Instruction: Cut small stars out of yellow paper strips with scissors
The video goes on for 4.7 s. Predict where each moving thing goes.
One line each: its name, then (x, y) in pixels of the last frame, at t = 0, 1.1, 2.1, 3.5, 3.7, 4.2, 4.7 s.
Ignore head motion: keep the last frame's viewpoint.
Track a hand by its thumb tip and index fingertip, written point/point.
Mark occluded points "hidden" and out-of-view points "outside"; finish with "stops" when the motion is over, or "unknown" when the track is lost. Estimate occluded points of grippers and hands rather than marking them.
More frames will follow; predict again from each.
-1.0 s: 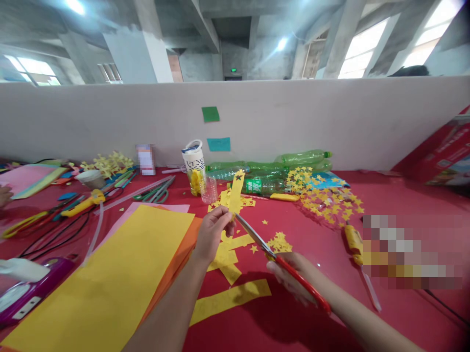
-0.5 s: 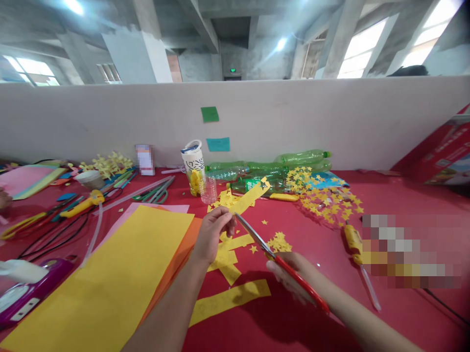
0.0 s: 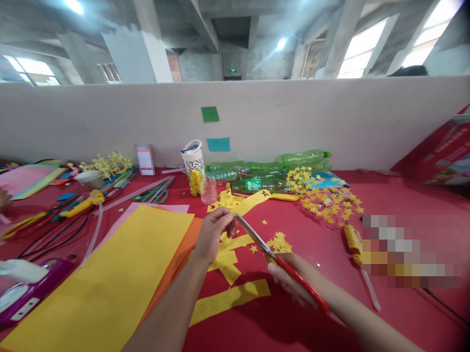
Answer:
yellow paper strip with star cutouts: (250, 202) (250, 204) (237, 201) (241, 198) (249, 196) (262, 211) (261, 222)

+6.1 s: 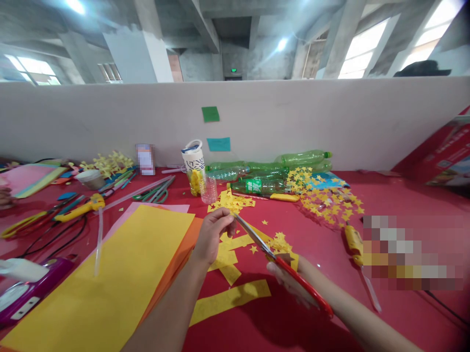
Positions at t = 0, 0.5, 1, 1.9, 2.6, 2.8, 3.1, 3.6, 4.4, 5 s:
red-handled scissors: (273, 256) (273, 257) (272, 257) (271, 257) (276, 253) (289, 236) (295, 230) (308, 222) (287, 233) (292, 231)
yellow paper strip with star cutouts: (261, 236) (261, 236) (259, 236) (258, 213) (249, 221) (245, 225) (268, 246) (276, 235) (264, 245) (272, 252)
left hand: (233, 218)/(233, 223) (233, 218)/(233, 222) (231, 215)/(233, 221) (236, 218)/(237, 222) (235, 219)/(234, 221) (228, 218)/(227, 222) (253, 237)/(252, 241) (261, 244)/(265, 247) (263, 240)/(267, 236) (272, 250)/(272, 256)
right hand: (267, 262)/(283, 278) (267, 261)/(284, 278) (267, 265)/(284, 280) (266, 264)/(279, 283) (264, 264)/(281, 275) (276, 252)/(288, 258) (278, 247)/(287, 250) (288, 239)/(294, 244) (275, 253)/(285, 256) (278, 245)/(288, 263)

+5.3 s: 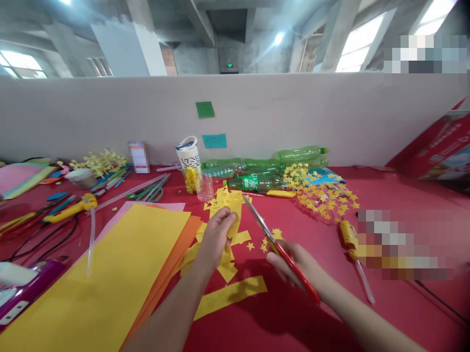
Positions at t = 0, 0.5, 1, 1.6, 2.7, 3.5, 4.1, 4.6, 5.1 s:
red-handled scissors: (275, 243) (269, 250) (270, 249) (271, 251) (269, 252) (269, 253) (270, 251) (268, 252) (273, 241)
yellow paper strip with star cutouts: (234, 217) (229, 226) (229, 225) (229, 225) (235, 223) (242, 225) (238, 225) (227, 224) (237, 207)
left hand: (236, 215)/(233, 222) (234, 213)/(233, 218) (233, 213)/(233, 218) (232, 213)/(231, 220) (234, 215)/(230, 227) (237, 217)/(234, 231) (234, 215)/(228, 230) (230, 214)/(231, 216) (237, 219)/(238, 222)
right hand: (265, 256)/(280, 268) (261, 265)/(280, 276) (262, 260)/(275, 275) (262, 258)/(275, 276) (262, 260)/(272, 278) (261, 258)/(272, 280) (261, 257)/(274, 277) (262, 261)/(274, 278) (266, 245)/(274, 267)

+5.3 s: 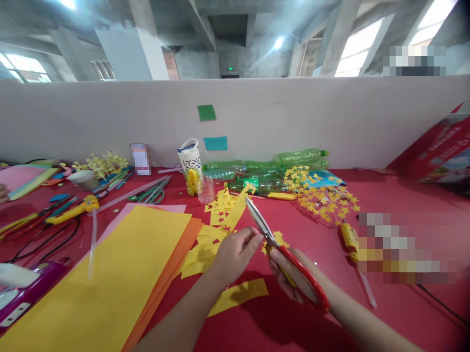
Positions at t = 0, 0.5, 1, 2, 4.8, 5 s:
red-handled scissors: (275, 242) (268, 255) (267, 256) (267, 257) (271, 254) (271, 254)
yellow paper strip with star cutouts: (236, 212) (215, 207) (216, 209) (217, 210) hidden (219, 215)
left hand: (260, 237)/(261, 248) (226, 211)/(232, 225) (226, 214)/(230, 220) (228, 215)/(230, 218) unknown
right hand: (270, 249)/(274, 271) (258, 266)/(272, 280) (261, 266)/(272, 283) (261, 266)/(271, 286) (263, 259)/(275, 282) (262, 258)/(276, 281)

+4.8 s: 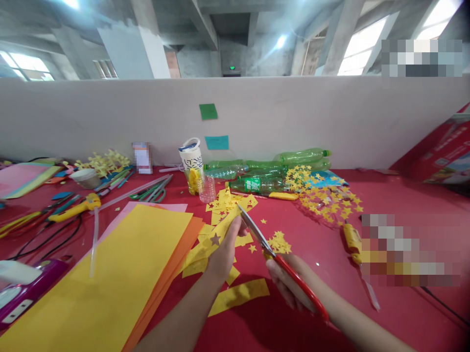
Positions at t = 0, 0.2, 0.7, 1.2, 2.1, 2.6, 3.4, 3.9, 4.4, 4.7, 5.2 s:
yellow paper strip with star cutouts: hidden (221, 214) (219, 199) (221, 197) (226, 198) (226, 198) (227, 198) (222, 204) (223, 210) stops

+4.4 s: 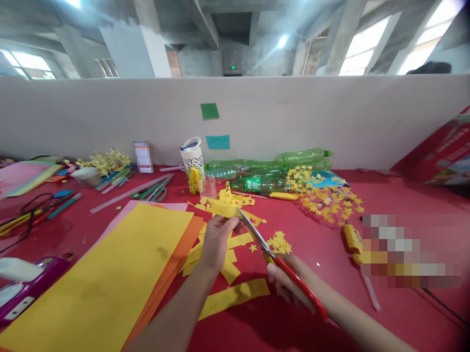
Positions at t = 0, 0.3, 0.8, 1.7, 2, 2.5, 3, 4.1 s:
yellow paper strip with star cutouts: (224, 209) (224, 209) (224, 208) (231, 199) (234, 199) (242, 197) (242, 200) (243, 202)
left hand: (237, 218)/(239, 220) (238, 218)/(240, 221) (236, 218)/(239, 221) (229, 211)/(232, 217) stops
right hand: (264, 265)/(274, 283) (266, 259)/(276, 282) (265, 258)/(278, 283) (264, 263)/(279, 285) (264, 258)/(279, 280) (265, 263)/(282, 288) (268, 264)/(278, 282) (266, 265)/(282, 283)

